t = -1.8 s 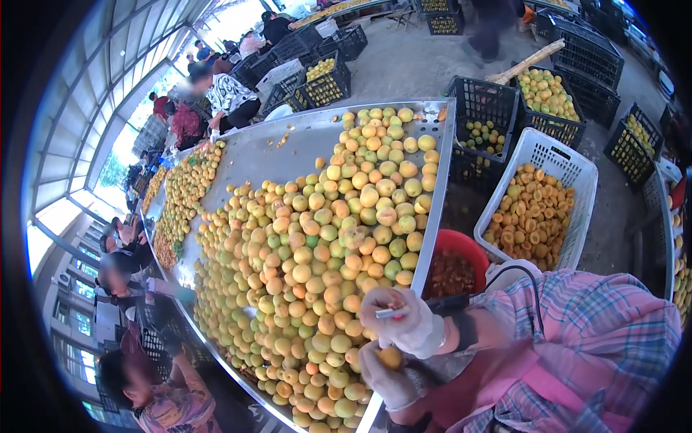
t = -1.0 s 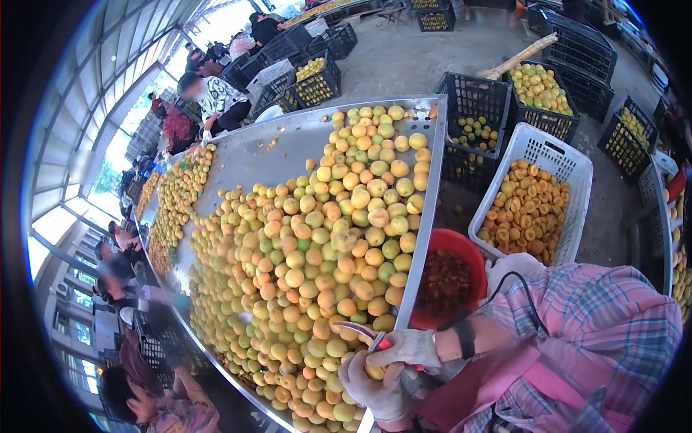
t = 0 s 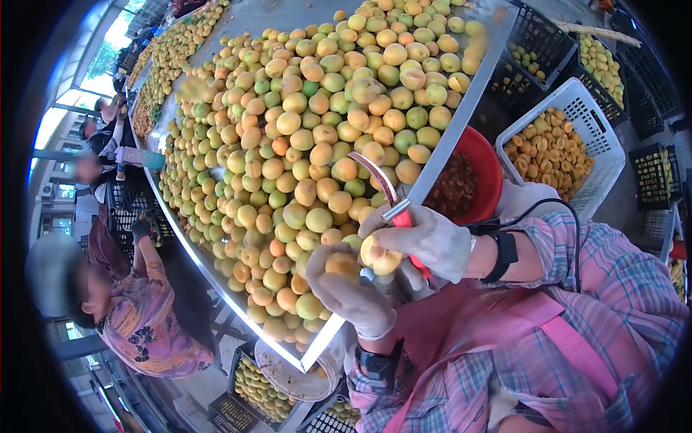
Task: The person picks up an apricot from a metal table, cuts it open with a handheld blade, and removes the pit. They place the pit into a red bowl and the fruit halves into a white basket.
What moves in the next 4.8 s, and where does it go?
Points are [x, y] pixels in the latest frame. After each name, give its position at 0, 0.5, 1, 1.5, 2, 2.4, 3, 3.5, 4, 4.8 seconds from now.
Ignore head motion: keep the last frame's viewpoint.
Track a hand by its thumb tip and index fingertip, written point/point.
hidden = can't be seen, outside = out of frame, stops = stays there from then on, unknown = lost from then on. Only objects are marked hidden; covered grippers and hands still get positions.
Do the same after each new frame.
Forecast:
red-handled curved knife: [398, 212] [391, 233] [576, 132] [481, 172] [352, 210] [380, 145] [397, 206] [380, 183] [391, 177] [394, 210]
yellow-orange apricot: [362, 260] [370, 261] [552, 153] [454, 211] [341, 255] [355, 247] [364, 252] [366, 255] [371, 252] [393, 266]
left hand: [331, 270]/[337, 255] [323, 267]/[343, 234] [323, 261]/[338, 228] [380, 255]/[359, 223] [342, 264]/[336, 230] [363, 248]/[351, 226] [387, 242]/[373, 230] [386, 248]/[371, 234] [392, 240]/[392, 235] [389, 250]/[382, 230]
right hand: [381, 247]/[368, 241] [370, 260]/[373, 263] [556, 151]/[552, 152] [463, 217]/[441, 194] [334, 241]/[331, 227] [349, 162]/[332, 180] [342, 243]/[341, 237] [348, 243]/[322, 223] [357, 233]/[333, 203] [358, 262]/[340, 241]

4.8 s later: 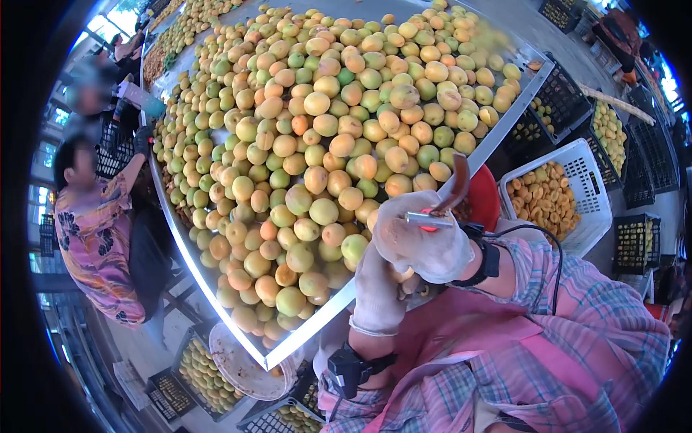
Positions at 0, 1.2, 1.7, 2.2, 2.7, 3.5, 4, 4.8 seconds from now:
red-handled curved knife: [432, 218] [489, 199] [397, 234] [387, 242] [386, 241] [468, 214] [494, 207] [534, 162]
yellow-orange apricot: [401, 275] [375, 261] [374, 257] [369, 266] [348, 263] [360, 261] [468, 235] hidden
left hand: [401, 258]/[395, 237] [374, 254]/[383, 238] [373, 273]/[353, 230] [374, 286]/[342, 249] [310, 267]/[335, 236] [373, 264]/[368, 240] [409, 272]/[413, 231] [364, 255]/[378, 237]
right hand: [382, 263]/[369, 237] [434, 188]/[436, 236] [383, 273]/[367, 247] [389, 309]/[361, 269] [374, 281]/[359, 251] [460, 234]/[447, 204] [482, 234]/[469, 216] [521, 186]/[510, 171]

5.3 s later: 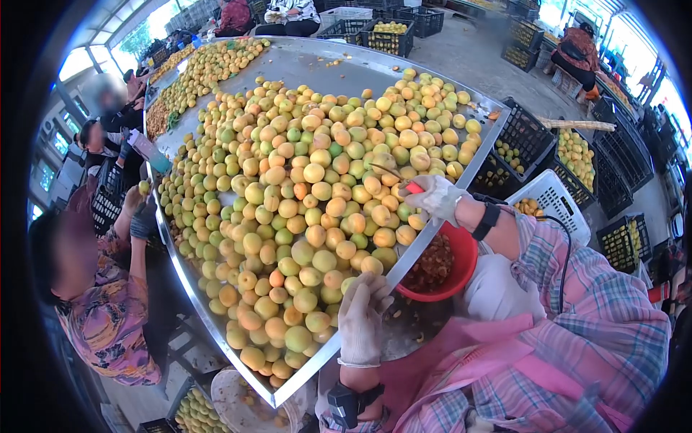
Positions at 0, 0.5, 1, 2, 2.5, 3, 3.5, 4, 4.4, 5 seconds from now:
red-handled curved knife: [409, 185] [381, 158] [398, 175] [387, 174] [386, 181] [373, 224] [372, 223] [377, 231] [374, 255] [384, 250]
yellow-orange apricot: [276, 327] [276, 327] [276, 327] [276, 327] [276, 327] [276, 327] [276, 327] [276, 327] [278, 302] [282, 288]
left hand: [362, 285]/[371, 272] [363, 282]/[372, 270] [366, 284]/[373, 273] [364, 285]/[374, 272] [359, 290]/[368, 279] [345, 302]/[355, 289] [303, 324]/[301, 311] [282, 334]/[266, 334] [289, 305]/[265, 301] [301, 289]/[268, 284]
right hand: [406, 202]/[403, 197] [374, 175]/[373, 172] [397, 192]/[399, 188] [376, 189]/[373, 181] [376, 191]/[377, 183] [366, 237]/[359, 228] [363, 230]/[359, 235] [366, 239]/[363, 242] [366, 264]/[360, 268] [383, 263]/[369, 263]

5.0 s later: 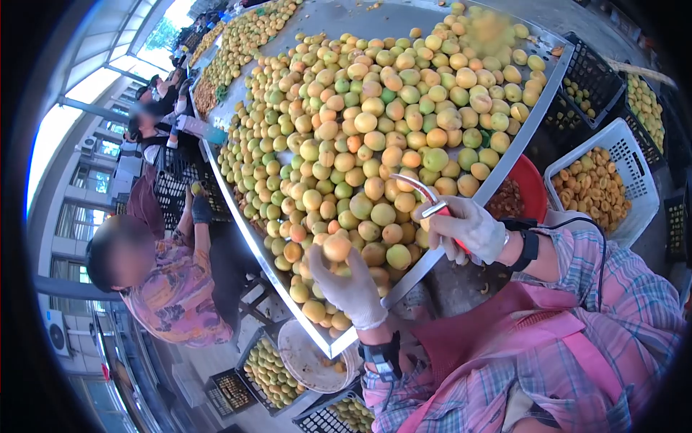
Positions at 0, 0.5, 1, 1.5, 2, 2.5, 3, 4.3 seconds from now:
red-handled curved knife: [437, 209] [449, 199] [433, 230] [422, 259] [429, 259] [435, 248] [438, 250] [441, 256]
yellow-orange apricot: [336, 248] [429, 225] [404, 249] [397, 256] [401, 257] [409, 244] [414, 249] [419, 253]
left hand: [353, 250]/[320, 246] [449, 240]/[419, 209] [416, 256]/[402, 227] [396, 268]/[398, 237] [411, 268]/[400, 242] [417, 254]/[409, 231] [426, 260]/[410, 231] [432, 258]/[408, 235]
right hand: [434, 225]/[423, 222] [443, 205]/[432, 223] [435, 239]/[417, 221] [427, 275]/[413, 237] [430, 274]/[419, 240] [434, 266]/[422, 224] [436, 267]/[422, 226] [438, 270]/[419, 228]

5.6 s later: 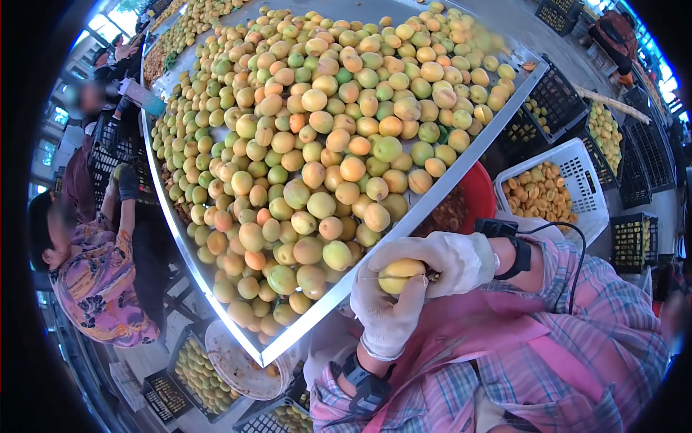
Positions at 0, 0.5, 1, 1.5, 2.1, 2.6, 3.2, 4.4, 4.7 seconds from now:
red-handled curved knife: [426, 275] [418, 270] [498, 207] [606, 211] [557, 316] [585, 304] [573, 371] [550, 355] [552, 335]
yellow-orange apricot: [401, 275] [398, 267] [382, 276] [446, 300] [464, 314] [479, 354] [484, 373] [492, 369] [494, 370]
left hand: [416, 274]/[394, 251] [405, 275]/[392, 249] [387, 284]/[378, 256] [452, 305]/[447, 287] [469, 324]/[462, 298] [496, 356]/[481, 330] [509, 364]/[493, 351] [512, 365]/[505, 357] [513, 368]/[505, 358]
right hand: [409, 264]/[408, 246] [404, 277]/[386, 256] [484, 231]/[462, 175] [597, 230]/[604, 194] [567, 295]/[546, 272] [578, 318]/[551, 326] [535, 401]/[551, 399] [534, 385]/[524, 385] [541, 347]/[537, 364]

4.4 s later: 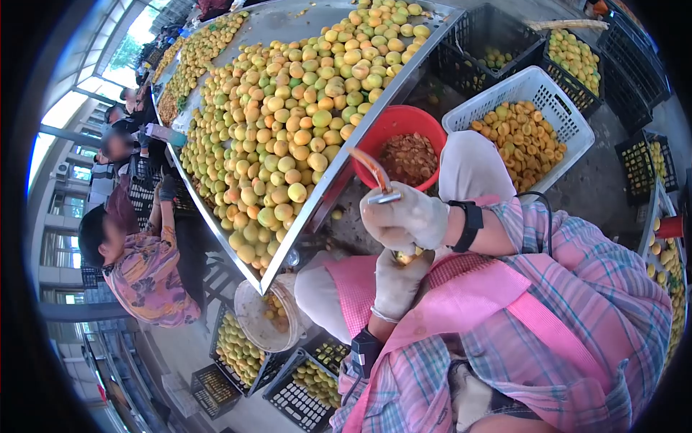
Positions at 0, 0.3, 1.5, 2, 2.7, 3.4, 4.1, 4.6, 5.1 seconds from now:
red-handled curved knife: [385, 194] [391, 181] [377, 203] [394, 220] [393, 216] [392, 227] [404, 209] [529, 108] [338, 107]
yellow-orange apricot: [408, 255] [411, 258] [414, 263] [386, 244] [383, 236] [379, 234] [388, 220] [506, 113] hidden
left hand: [429, 252]/[423, 246] [432, 256]/[423, 247] [434, 271]/[436, 261] [416, 251]/[382, 218] [393, 238]/[377, 216] [377, 236]/[366, 219] [361, 237]/[365, 237] [361, 228]/[360, 216] [253, 184]/[256, 178]
right hand: [364, 215]/[385, 235] [375, 189]/[400, 218] [374, 246]/[359, 238] [385, 236]/[379, 215] [389, 237]/[377, 213] [384, 238]/[380, 223] [393, 219]/[388, 209] [514, 108]/[513, 99] [328, 119]/[330, 119]

